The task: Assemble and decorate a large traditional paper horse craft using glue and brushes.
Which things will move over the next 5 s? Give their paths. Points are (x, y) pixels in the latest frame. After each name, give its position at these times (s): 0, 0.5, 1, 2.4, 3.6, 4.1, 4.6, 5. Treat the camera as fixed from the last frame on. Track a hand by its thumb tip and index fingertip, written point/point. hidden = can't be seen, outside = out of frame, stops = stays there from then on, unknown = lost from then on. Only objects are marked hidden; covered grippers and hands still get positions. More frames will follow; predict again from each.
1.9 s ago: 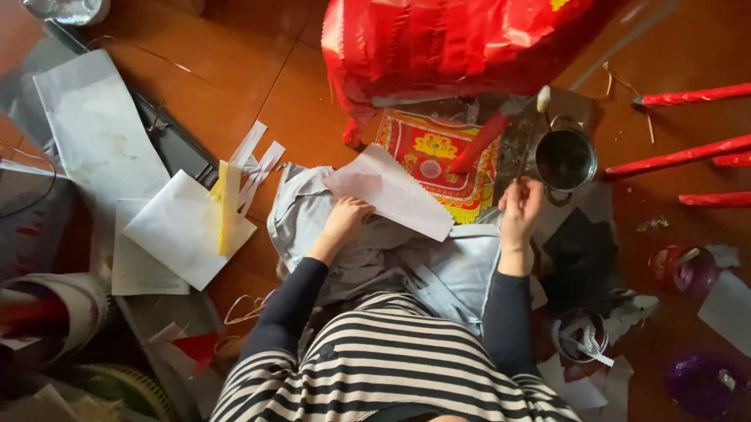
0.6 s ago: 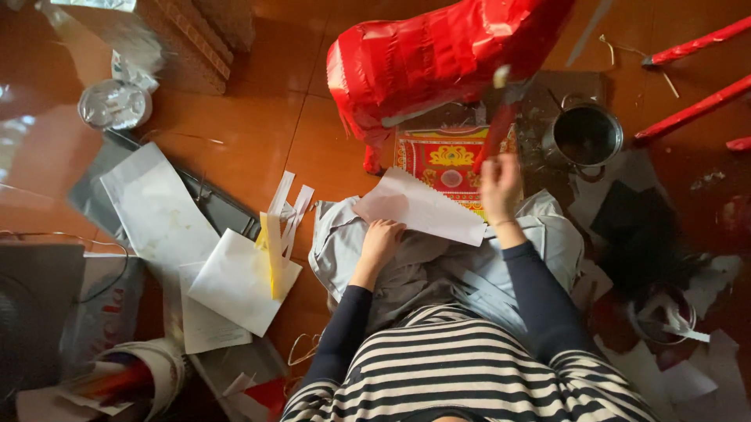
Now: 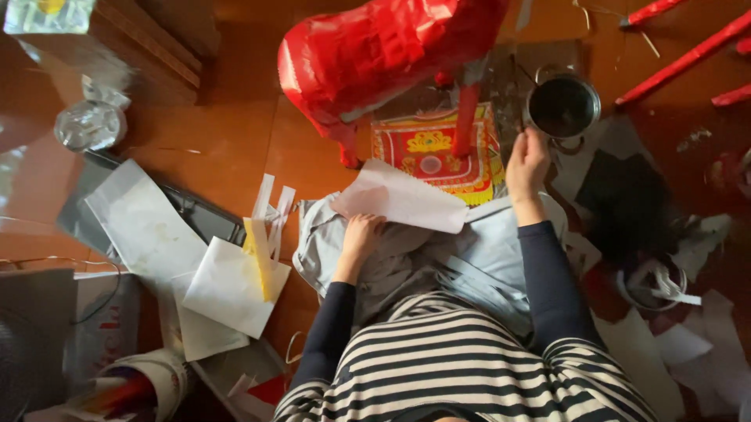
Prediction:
red and gold paper saddle panel with yellow fringe: (401, 198) (452, 173) (424, 147) (401, 108) (399, 118) (398, 120) (382, 126) (382, 126)
left hand: (382, 226)/(384, 220) (405, 182)/(408, 176) (336, 163)/(336, 161) (315, 112)/(301, 110) (393, 66)/(363, 35) (403, 62)/(369, 29) (301, 111)/(265, 85) (314, 125)/(275, 101)
right hand: (521, 133)/(521, 130) (516, 138)/(525, 107) (488, 93)/(490, 86) (484, 60)/(491, 69) (469, 77)/outside (471, 59)/(487, 4) (499, 95)/(500, 98) (377, 109)/(362, 71)

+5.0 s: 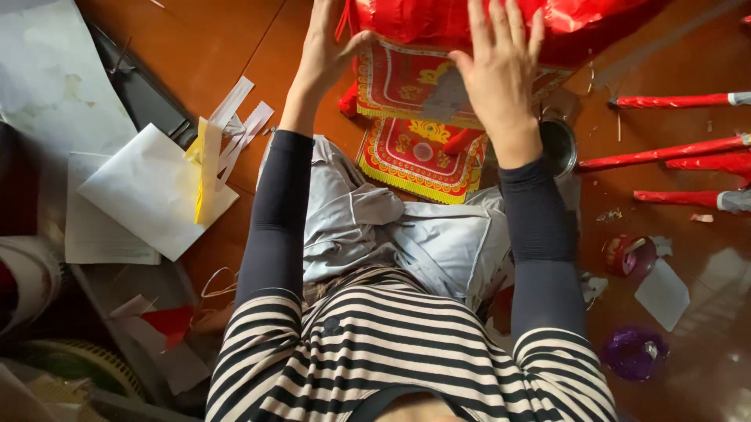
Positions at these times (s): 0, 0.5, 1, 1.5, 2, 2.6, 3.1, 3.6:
small ornate paper cutout with white back: hidden hidden hidden hidden hidden hidden (528, 245) (359, 141)
left hand: (372, 34)/outside (345, 30)/outside (359, 149)/(363, 150) (343, 153)/(345, 153) (346, 151)/(348, 152) (347, 157)/(349, 157) (426, 188)/(421, 197) (343, 155)/(350, 148)
right hand: (457, 56)/(474, 4) (505, 86)/(501, 62) (529, 253)/(532, 255) (484, 338)/(477, 344) (467, 325)/(472, 320) (468, 362)/(469, 372) (487, 248)/(491, 248) (529, 158)/(536, 154)

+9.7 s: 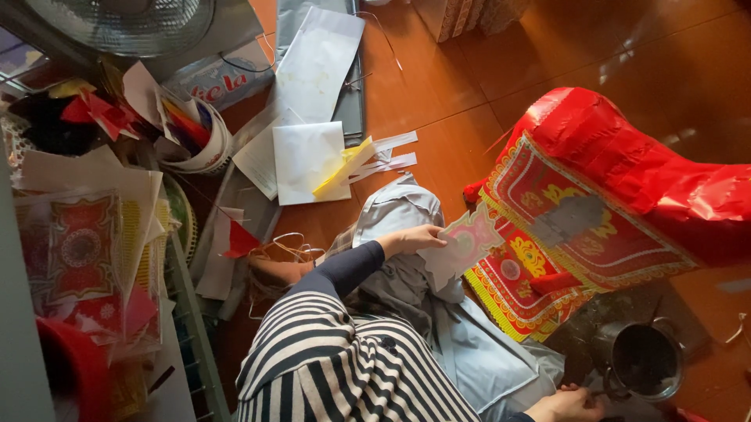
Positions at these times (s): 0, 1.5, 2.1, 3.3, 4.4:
wooden-handled glue brush: hidden hidden hidden outside (487, 294)
small ornate paper cutout with white back: (462, 245) (461, 243) (460, 245) (485, 269) (477, 282)
left hand: (448, 244)/(456, 242) (446, 242)/(454, 240) (446, 242)/(455, 240) (471, 275)/(477, 277) (466, 281)/(465, 286)
right hand: (588, 387)/(597, 385) (584, 387)/(590, 384) (583, 386)/(594, 384) outside (483, 326)/(486, 310)

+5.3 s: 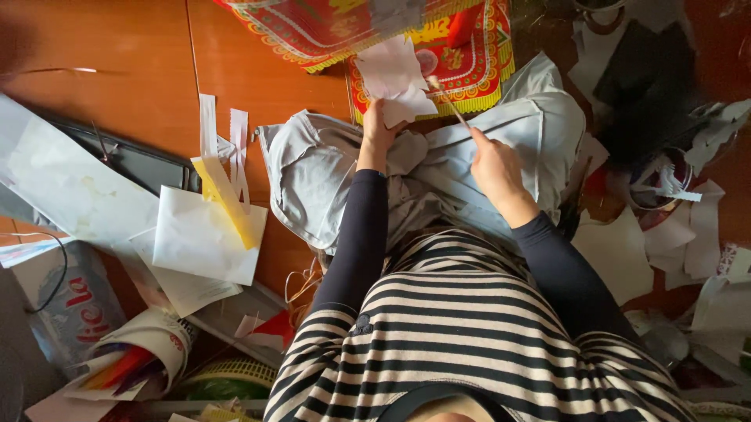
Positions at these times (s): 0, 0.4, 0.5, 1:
wooden-handled glue brush: (453, 109) (422, 90) (407, 108) (392, 63)
right hand: (476, 151)/(468, 135) (444, 120)/(437, 103) (447, 132)/(435, 114) (420, 91)/(411, 77)

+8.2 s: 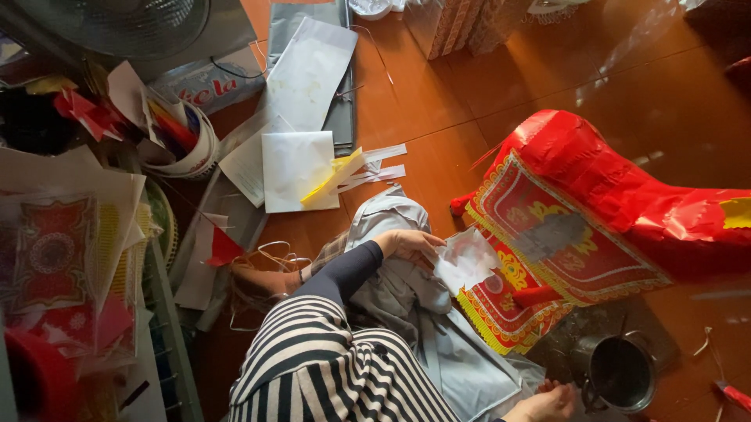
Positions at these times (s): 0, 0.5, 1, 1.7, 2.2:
small ornate paper cutout with white back: (466, 259) (465, 260) (469, 261) (512, 284) (509, 284)
left hand: (438, 256)/(450, 247) (438, 255)/(449, 248) (442, 256)/(453, 248) (474, 272)/(486, 275) (490, 273)/(499, 265)

